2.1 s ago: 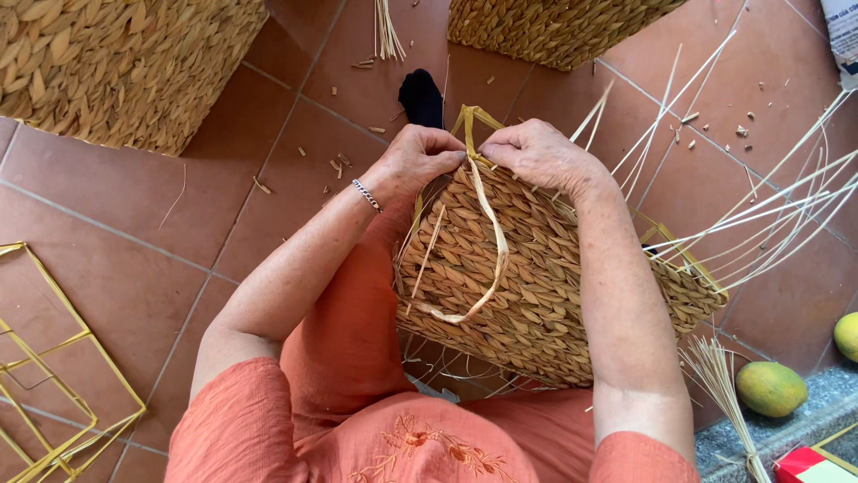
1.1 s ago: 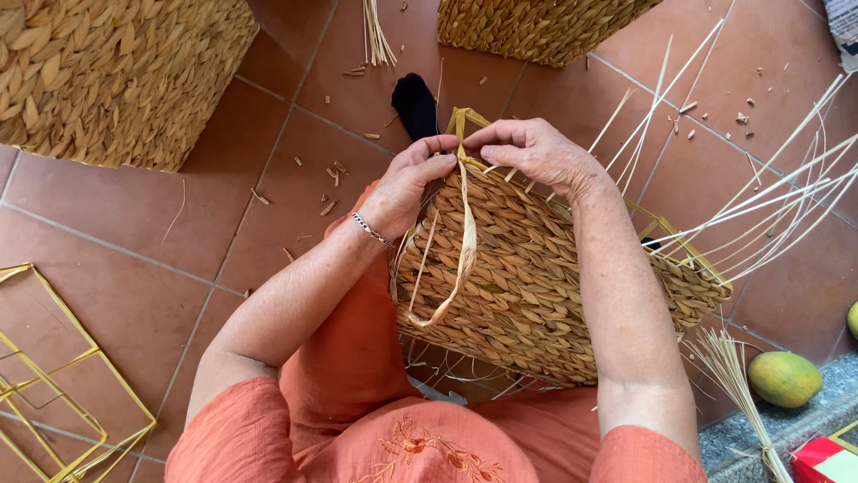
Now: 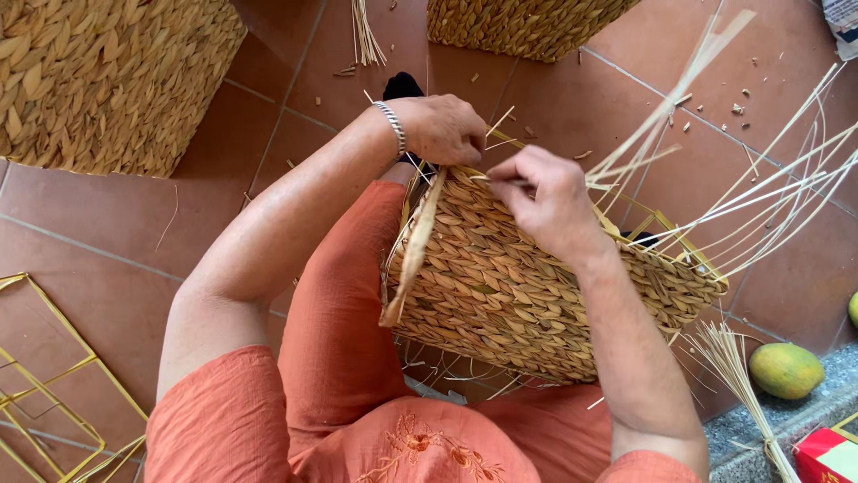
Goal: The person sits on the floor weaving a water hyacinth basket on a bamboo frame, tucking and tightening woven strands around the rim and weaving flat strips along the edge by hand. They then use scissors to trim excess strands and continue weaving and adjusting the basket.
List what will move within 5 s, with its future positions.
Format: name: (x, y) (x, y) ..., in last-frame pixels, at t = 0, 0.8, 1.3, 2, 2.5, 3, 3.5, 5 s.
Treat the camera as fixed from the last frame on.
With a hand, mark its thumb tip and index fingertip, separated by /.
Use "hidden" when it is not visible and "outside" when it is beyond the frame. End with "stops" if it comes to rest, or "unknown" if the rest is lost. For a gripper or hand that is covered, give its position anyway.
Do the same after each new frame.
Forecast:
long water hyacinth strand: (416, 248) (346, 229) (318, 261) (323, 269) (318, 303) (319, 293) (327, 323) (312, 336)
left hand: (477, 159)/(475, 153) (475, 168)/(486, 169) (474, 191)/(491, 173) (464, 177)/(467, 166) (478, 161)/(470, 157) (440, 134)/(445, 121) (450, 147)/(447, 150) (408, 138)/(410, 146)
right hand: (494, 186)/(495, 177) (490, 217)/(480, 202) (486, 218)/(482, 205) (497, 204)/(498, 191) (499, 179)/(503, 172) (482, 140)/(479, 148) (473, 96)/(464, 105) (694, 314)/(706, 311)

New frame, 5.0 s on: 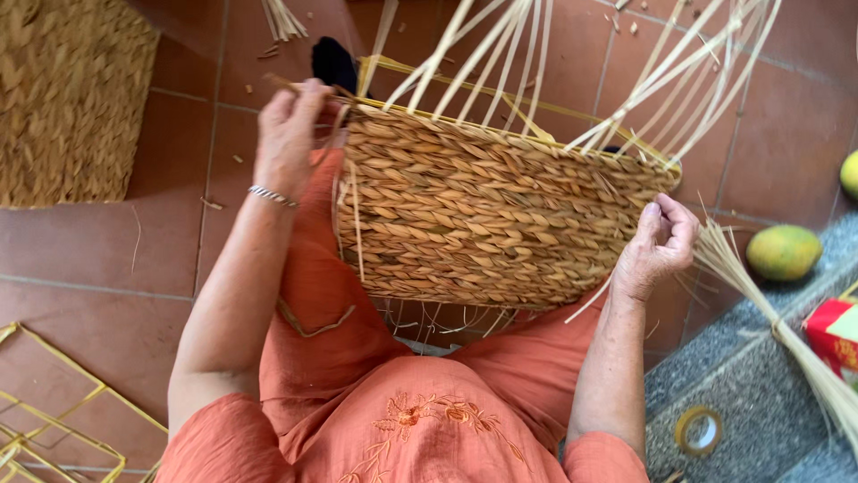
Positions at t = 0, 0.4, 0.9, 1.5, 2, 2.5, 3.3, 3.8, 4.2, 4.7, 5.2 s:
woven basket with yellow frame: (493, 208) (485, 210) (463, 180) (550, 221) (495, 175) (483, 190) (496, 191) (494, 186) stops
dark metal scissors: hidden hidden hidden (654, 379) (576, 314) (595, 303) (648, 274) (564, 190) (538, 169) (539, 165) (557, 142)
long water hyacinth strand: (288, 315) (254, 136) stops
left hand: (315, 91)/(322, 99) (344, 204)/(331, 187) (307, 110)/(303, 139) (343, 92)/(331, 92) (353, 84)/(353, 88) (350, 96)/(344, 91) (388, 128)/(388, 91) (502, 135)/(500, 136) (495, 131)/(497, 132) (504, 69)/(503, 70) (478, 97)/(489, 94)
right hand: (651, 205)/(661, 199) (619, 252)/(624, 244) (608, 247)/(605, 244) (629, 292)/(663, 294) (560, 320)/(567, 318) (563, 239)/(573, 235) (617, 286)/(658, 264) (546, 216)/(575, 170) (523, 193)/(540, 145) (516, 187)/(546, 144) (531, 176)/(567, 123)

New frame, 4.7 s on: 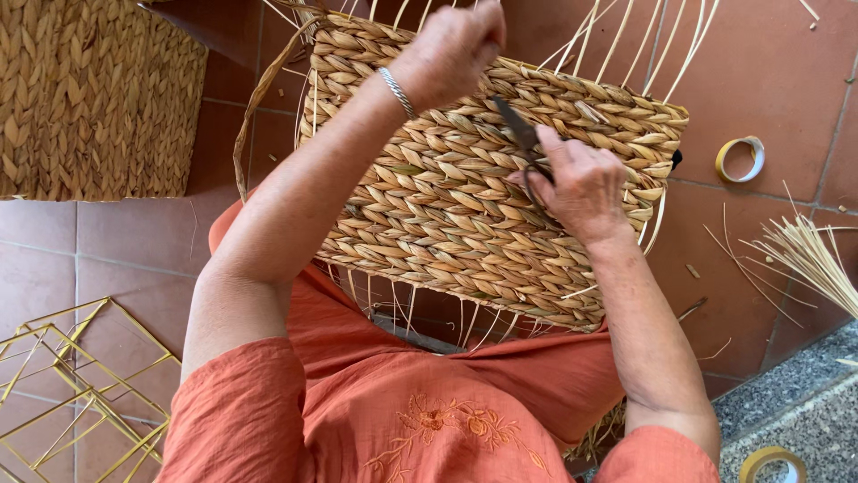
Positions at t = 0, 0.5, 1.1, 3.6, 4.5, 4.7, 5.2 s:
woven basket with yellow frame: (485, 174) (484, 175) (486, 176) (454, 165) (456, 159) (464, 166) (476, 168)
dark metal scissors: (530, 150) (548, 123) (507, 106) (537, 115) (487, 131) (495, 162) (497, 204)
left hand: (488, 46)/(486, 47) (472, 80)/(484, 76) (483, 58)/(483, 60) (319, 19)/(310, 20) (282, 88)/(260, 85) (338, 166)/(303, 137) (269, 123)/(265, 120)
right hand: (510, 176)/(542, 127) (527, 163)/(563, 101) (501, 135)/(515, 80) (508, 145)/(553, 89) (475, 167)/(504, 116) (482, 194)/(511, 143) (484, 234)/(508, 180)

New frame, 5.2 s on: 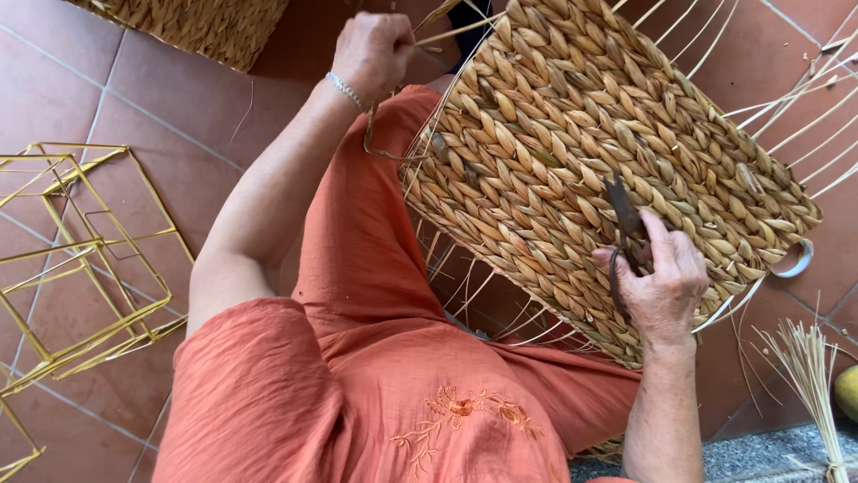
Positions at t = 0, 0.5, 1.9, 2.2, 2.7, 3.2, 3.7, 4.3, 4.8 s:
woven basket with yellow frame: (597, 181) (598, 170) (602, 186) (602, 186) (571, 177) (586, 190) (595, 192) (587, 192) (597, 193)
dark metal scissors: (629, 232) (573, 254) (675, 300) outside (850, 303) (783, 219) (756, 214) (809, 258) (827, 272)
long water hyacinth strand: (371, 123) (371, 123) (367, 2) outside stops
left hand: (411, 45)/(409, 41) (402, 156)/(404, 138) (293, 37)/(280, 13) (557, 92)/(580, 74) (737, 160)/(760, 160) (761, 157)/(756, 164) (784, 157)/(788, 162) outside outside
right hand: (593, 253)/(646, 213) (541, 275)/(583, 228) (646, 289)/(686, 259) outside (799, 300)/outside (730, 235)/(807, 197) (722, 226)/(787, 195) (805, 243)/(809, 240) (812, 254)/(825, 250)

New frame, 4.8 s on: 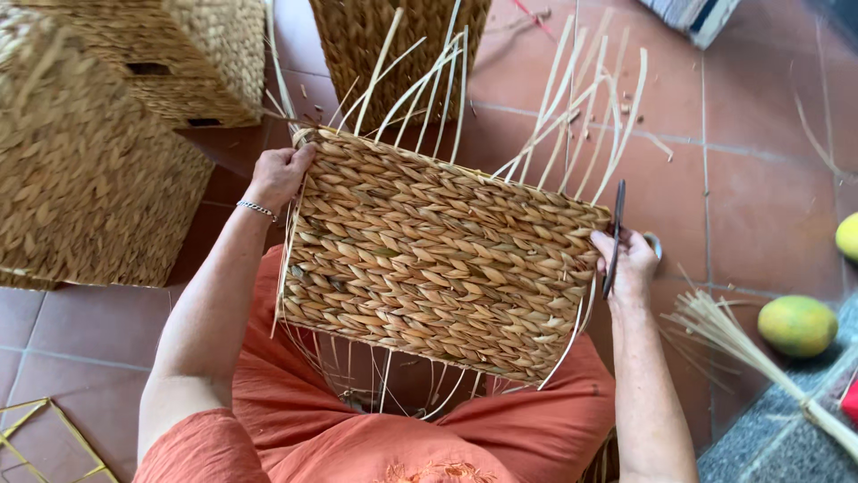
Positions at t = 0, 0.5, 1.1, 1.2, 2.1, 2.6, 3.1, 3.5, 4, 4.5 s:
woven basket with yellow frame: (440, 255) (477, 197) (460, 332) (451, 347) (423, 316) (432, 306) stops
dark metal scissors: (615, 241) (748, 240) (719, 419) (671, 436) outside (458, 351) (438, 350) (419, 348) (408, 346) (425, 349)
left hand: (316, 142)/(312, 167) (233, 84)/(268, 110) (246, 329)/(267, 298) (259, 351)/(267, 309) (292, 382)/(296, 373) (383, 362)/(381, 351) (388, 346)/(393, 333) (383, 337)/(380, 331) (381, 325)/(379, 317) (384, 357)/(388, 351)
right hand: (597, 234)/(606, 229) (755, 225)/(727, 220) (706, 406)/(681, 380) (661, 426)/(643, 399) (596, 467)/(607, 456) (457, 374)/(449, 335) (437, 375)/(443, 339) (422, 374)/(422, 337) (407, 368)/(411, 329) (433, 380)/(418, 334)

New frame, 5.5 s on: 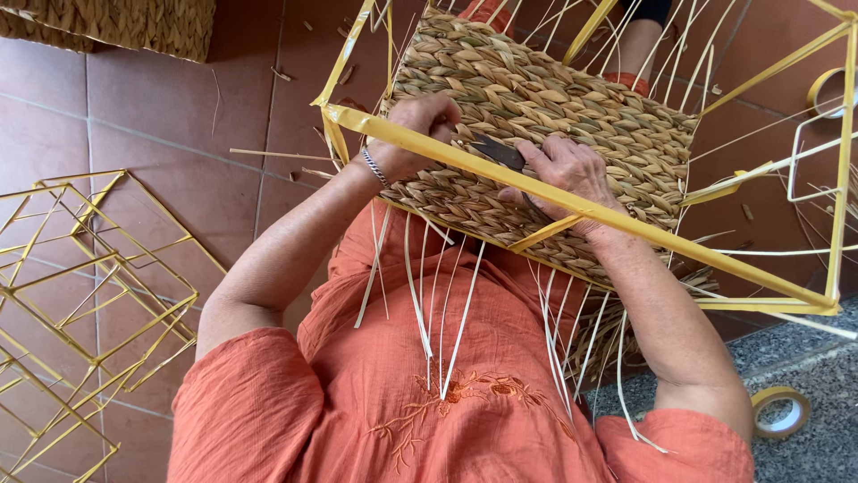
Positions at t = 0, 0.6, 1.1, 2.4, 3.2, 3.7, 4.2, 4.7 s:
dark metal scissors: (516, 164) (504, 166) (491, 162) (565, 251) (566, 148) (542, 135) (655, 146) (607, 171)
left hand: (444, 126)/(448, 121) (460, 144)/(461, 132) (441, 130)/(436, 126) (461, 150)/(460, 145) (509, 92)/(521, 81) (514, 95)/(523, 81) (507, 62)/(513, 53) (571, 131)/(571, 124)
right hand: (502, 197)/(519, 145) (493, 198)/(512, 152) (478, 190)/(500, 140) (550, 270)/(581, 237) (545, 174)/(580, 134) (522, 154)/(553, 121) (620, 136)/(653, 121) (579, 196)/(621, 157)

